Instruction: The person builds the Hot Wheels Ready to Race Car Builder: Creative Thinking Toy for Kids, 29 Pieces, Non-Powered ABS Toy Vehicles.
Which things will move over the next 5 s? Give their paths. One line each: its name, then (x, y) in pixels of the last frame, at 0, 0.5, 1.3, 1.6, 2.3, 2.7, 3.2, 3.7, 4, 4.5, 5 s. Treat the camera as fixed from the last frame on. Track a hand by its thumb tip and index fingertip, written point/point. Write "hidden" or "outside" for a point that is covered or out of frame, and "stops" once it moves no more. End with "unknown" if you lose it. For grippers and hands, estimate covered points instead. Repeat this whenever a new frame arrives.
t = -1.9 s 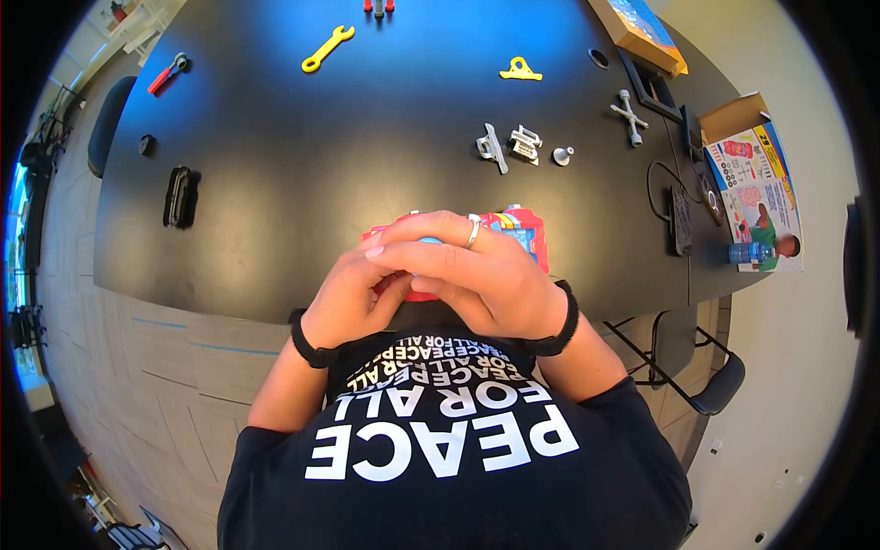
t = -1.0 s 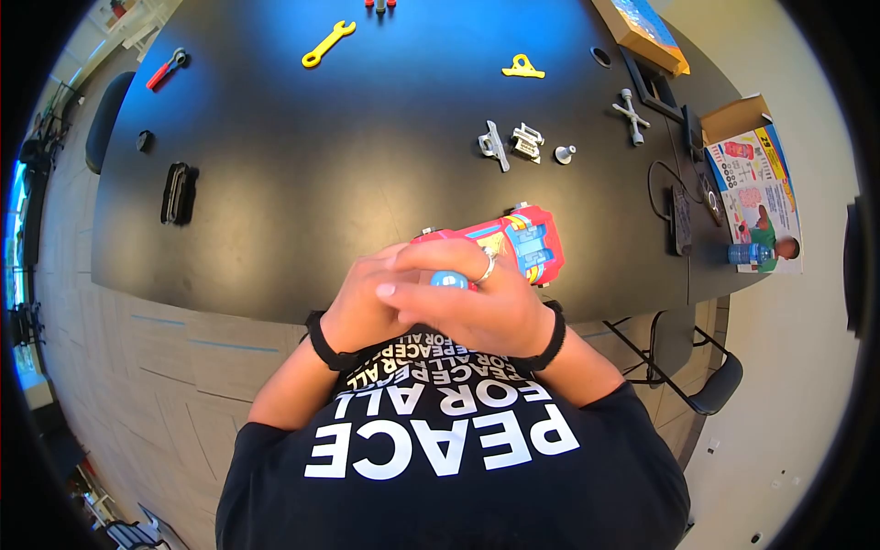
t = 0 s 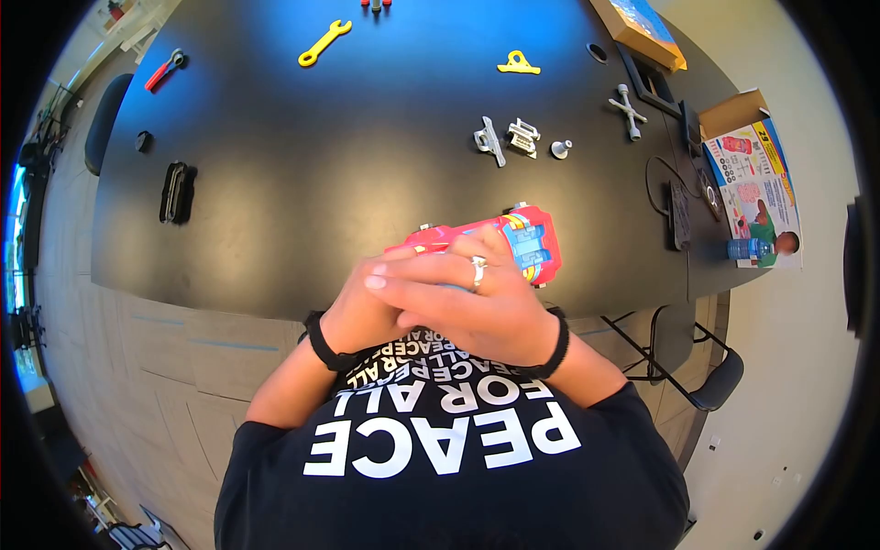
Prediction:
red toy car: (467, 260) (461, 262) (459, 266) (454, 264) (390, 234) (379, 234) (378, 229) (383, 237) (383, 233) (412, 217) (463, 254)
blue-handled toy screwdriver: (440, 293) (438, 294) (620, 198) (571, 182) (567, 180) (524, 152) (449, 248) (510, 197) (495, 151) (570, 175) (586, 199)
chrome toy engine piece: (523, 136) (523, 136) (523, 136) (523, 136) (523, 136) (516, 155) (433, 228) (447, 236) (449, 234) (449, 195) hidden
gray toy bumper plate with ring: (490, 140) (490, 140) (490, 140) (490, 140) (490, 140) (490, 140) (490, 140) (490, 140) (487, 131) (525, 162) (553, 196)
left hand: (436, 293)/(443, 279) (428, 293)/(443, 272) (431, 300)/(427, 249) (417, 289)/(420, 241) (352, 252)/(347, 198) (419, 277)/(419, 209) (420, 266)/(422, 189) (407, 291)/(437, 243) (409, 250)/(439, 214) (404, 245)/(435, 183) (447, 241)/(456, 192)
right hand: (432, 297)/(382, 282) (422, 321)/(373, 310) (593, 194)/(613, 154) (557, 176)/(561, 143) (549, 175)/(556, 151) (532, 154)/(529, 144) (444, 249)/(441, 226) (505, 194)/(495, 165) (488, 152)/(489, 125) (545, 170)/(536, 157) (565, 181)/(548, 150)

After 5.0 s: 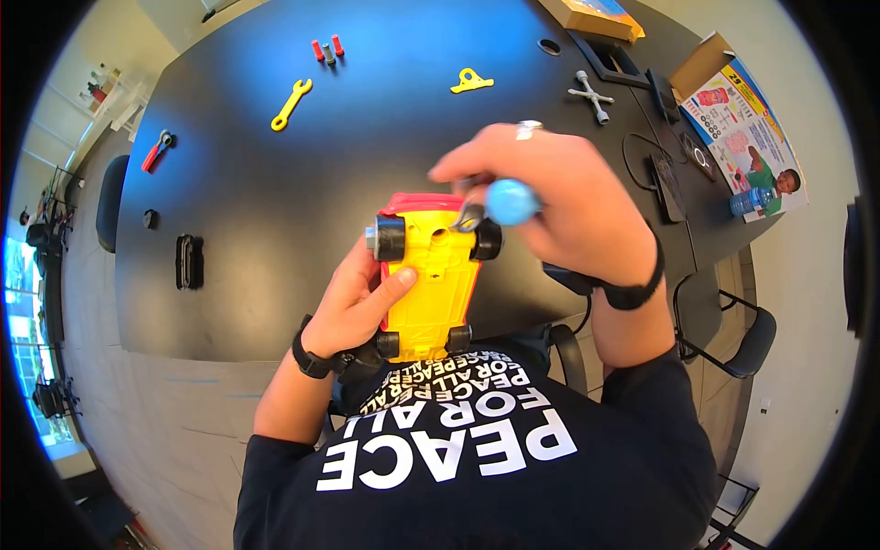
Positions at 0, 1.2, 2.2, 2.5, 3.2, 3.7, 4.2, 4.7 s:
red toy car: (429, 278) (396, 290) (409, 293) (373, 275) (330, 241) (345, 241) (363, 254) (364, 256)
blue-handled toy screwdriver: (510, 202) (532, 204) (477, 300) (496, 300) (440, 264) (437, 264) (436, 280) (436, 282)
gray toy bumper plate with ring: (467, 210) (384, 249) (413, 268) (378, 277) (345, 238) (367, 234) (393, 244) (393, 249)
silver toy screw: (511, 160) (511, 160) (414, 286) (393, 293) (358, 240) (372, 241) (395, 254) (395, 257)
left hand: (410, 269)/(414, 222) (388, 276)/(380, 245) (426, 310)/(390, 255) (397, 305)/(335, 246) (352, 248)/(295, 211) (357, 246)/(312, 208) (362, 258)/(332, 219) (367, 259)/(336, 223)
right hand: (490, 191)/(455, 169) (516, 209)/(523, 161) (427, 300)/(435, 273) (427, 307)/(447, 284) (448, 282)/(460, 253) (437, 265)/(440, 256) (434, 265)/(430, 278) (428, 275)/(422, 278)

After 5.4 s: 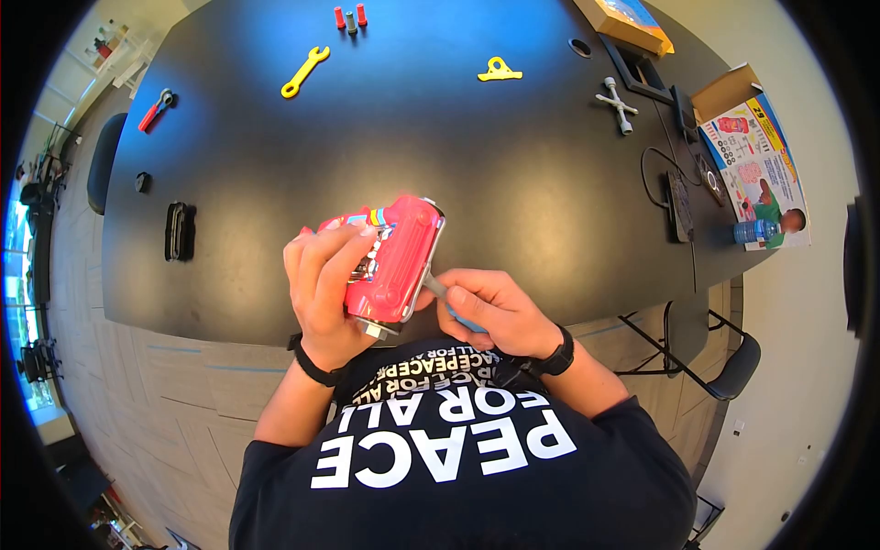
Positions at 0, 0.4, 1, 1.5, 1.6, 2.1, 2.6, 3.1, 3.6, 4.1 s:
red toy car: (385, 258) (395, 285) (389, 256) (394, 253) (390, 240) (389, 209) (397, 182) (394, 167) stops
blue-handled toy screwdriver: (452, 302) (454, 337) (442, 286) (464, 293) (474, 287) (542, 227) (509, 177) (510, 169) stops
chrome toy engine piece: (367, 257) (375, 283) (373, 250) (388, 246) (398, 234) (448, 203) (457, 169) (448, 156) stops
gray toy bumper plate with ring: (426, 265) (428, 308) (424, 271) (438, 271) (447, 254) hidden hidden hidden hidden hidden
left hand: (392, 267)/(369, 224) (405, 292)/(385, 253) (408, 265)/(377, 218) (399, 272)/(388, 214) (392, 259)/(392, 207) (418, 227)/(452, 190) (436, 200)/(464, 163) (430, 180)/(425, 136) (434, 182)/(420, 199) (441, 191)/(406, 214)
right hand: (450, 280)/(416, 301) (447, 303)/(438, 362) (433, 293)/(416, 277) (440, 298)/(425, 303) (447, 294)/(436, 289) (538, 232)/(542, 210) (497, 181)/(514, 166) (541, 139)/(529, 148) (557, 144)/(543, 147) (551, 143)/(538, 146)

